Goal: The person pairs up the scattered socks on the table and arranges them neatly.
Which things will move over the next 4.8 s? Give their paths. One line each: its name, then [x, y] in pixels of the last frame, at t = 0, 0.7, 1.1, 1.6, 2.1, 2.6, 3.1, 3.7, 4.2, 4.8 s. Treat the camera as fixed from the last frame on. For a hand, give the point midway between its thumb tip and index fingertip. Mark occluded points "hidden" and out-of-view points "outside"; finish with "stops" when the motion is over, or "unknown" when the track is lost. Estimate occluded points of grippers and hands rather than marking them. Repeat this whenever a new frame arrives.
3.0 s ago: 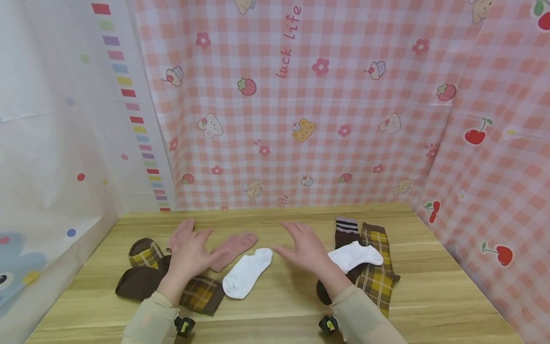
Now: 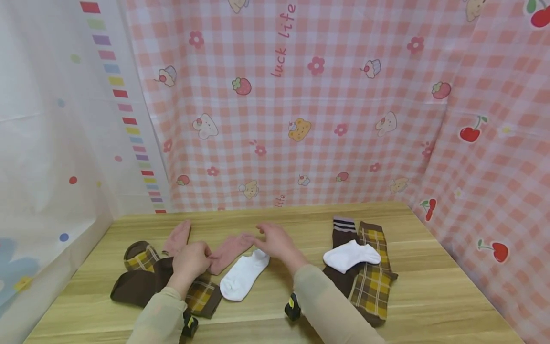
pink ankle sock: [229, 251] [230, 251] [229, 251] [230, 251] [230, 251] [232, 250] [234, 249] [236, 244] [243, 238] [255, 229]
left hand: [211, 255] [211, 252] [212, 252] [212, 252] [213, 252] [214, 251] [215, 247] [217, 240] [222, 234] [235, 223]
right hand: [253, 229] [251, 231] [250, 231] [250, 232] [250, 233] [251, 230] [252, 233] [259, 229] [266, 226] [278, 220]

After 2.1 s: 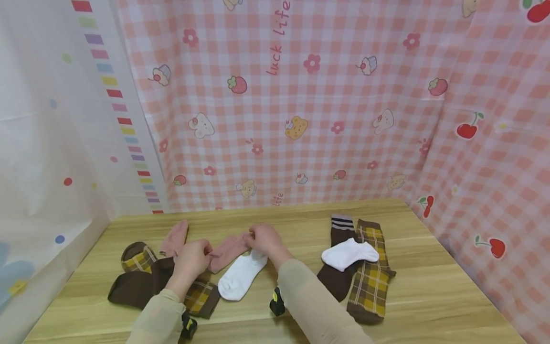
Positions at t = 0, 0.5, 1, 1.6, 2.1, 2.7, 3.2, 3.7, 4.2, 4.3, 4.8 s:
pink ankle sock: [228, 250] [230, 250] [232, 248] [234, 244] [241, 238] [253, 228] [263, 222] [268, 220] [269, 225] [270, 226] [269, 230]
left hand: [211, 252] [212, 251] [213, 247] [215, 240] [220, 234] [232, 223] [242, 215] [248, 214] [248, 218] stops
right hand: [248, 232] [249, 230] [250, 232] [257, 228] [263, 225] [276, 219] [286, 214] [291, 214] [293, 219] [293, 220] [292, 224]

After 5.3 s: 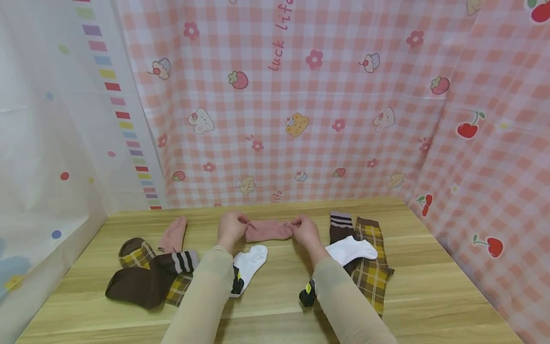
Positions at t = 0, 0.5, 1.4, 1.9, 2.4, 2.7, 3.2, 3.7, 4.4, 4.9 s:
left hand: [248, 223] [245, 224] [246, 217] [243, 213] [237, 210] [234, 208] [221, 213] [205, 216] [194, 224] [188, 230]
right hand: [289, 223] [289, 223] [288, 217] [284, 214] [281, 211] [280, 211] [270, 216] [263, 219] [254, 227] [251, 229]

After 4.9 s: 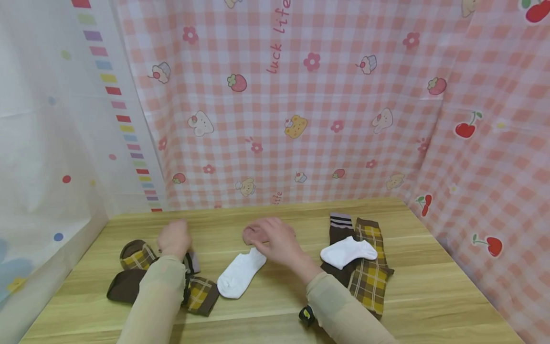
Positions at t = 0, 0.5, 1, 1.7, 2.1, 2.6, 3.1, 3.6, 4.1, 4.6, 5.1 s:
pink ankle sock: [179, 233] [187, 228] [189, 231] [194, 218] [203, 213] [218, 221] [225, 235] [217, 248] [209, 256] stops
left hand: [188, 232] [187, 228] [191, 233] [196, 217] [204, 210] [216, 218] [220, 232] [211, 240] [200, 236] [206, 229] [210, 225]
right hand: [250, 230] [251, 233] [251, 233] [251, 232] [250, 232] [252, 232] [245, 236] [240, 242] [237, 243] [233, 247] [228, 249]

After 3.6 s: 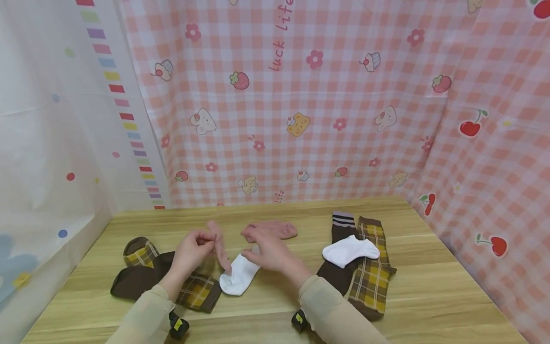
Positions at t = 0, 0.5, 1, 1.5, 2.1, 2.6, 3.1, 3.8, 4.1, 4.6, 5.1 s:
pink ankle sock: [219, 246] [211, 253] stops
left hand: [213, 238] [202, 234] [208, 227] [213, 222] [212, 221] [212, 221] [214, 222] [211, 232] stops
right hand: [242, 240] [239, 241] [235, 245] [230, 247] [225, 253] [222, 254] [223, 259] [226, 261] stops

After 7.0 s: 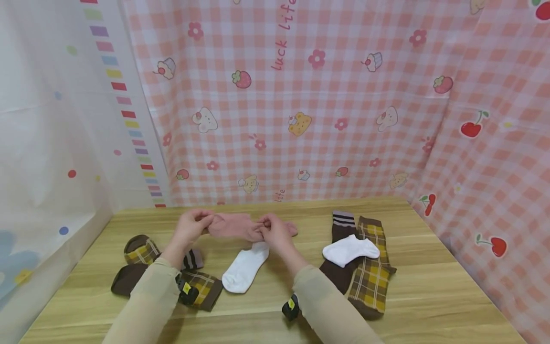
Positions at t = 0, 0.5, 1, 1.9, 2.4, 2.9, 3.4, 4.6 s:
pink ankle sock: [234, 226] [248, 222] [261, 218] [269, 224] stops
left hand: [216, 214] [227, 213] [237, 211] [247, 217] [248, 221] [245, 219] [258, 226] [263, 235]
right hand: [260, 223] [272, 217] [283, 211] [290, 216] [290, 217] [294, 214] [278, 221] [276, 234]

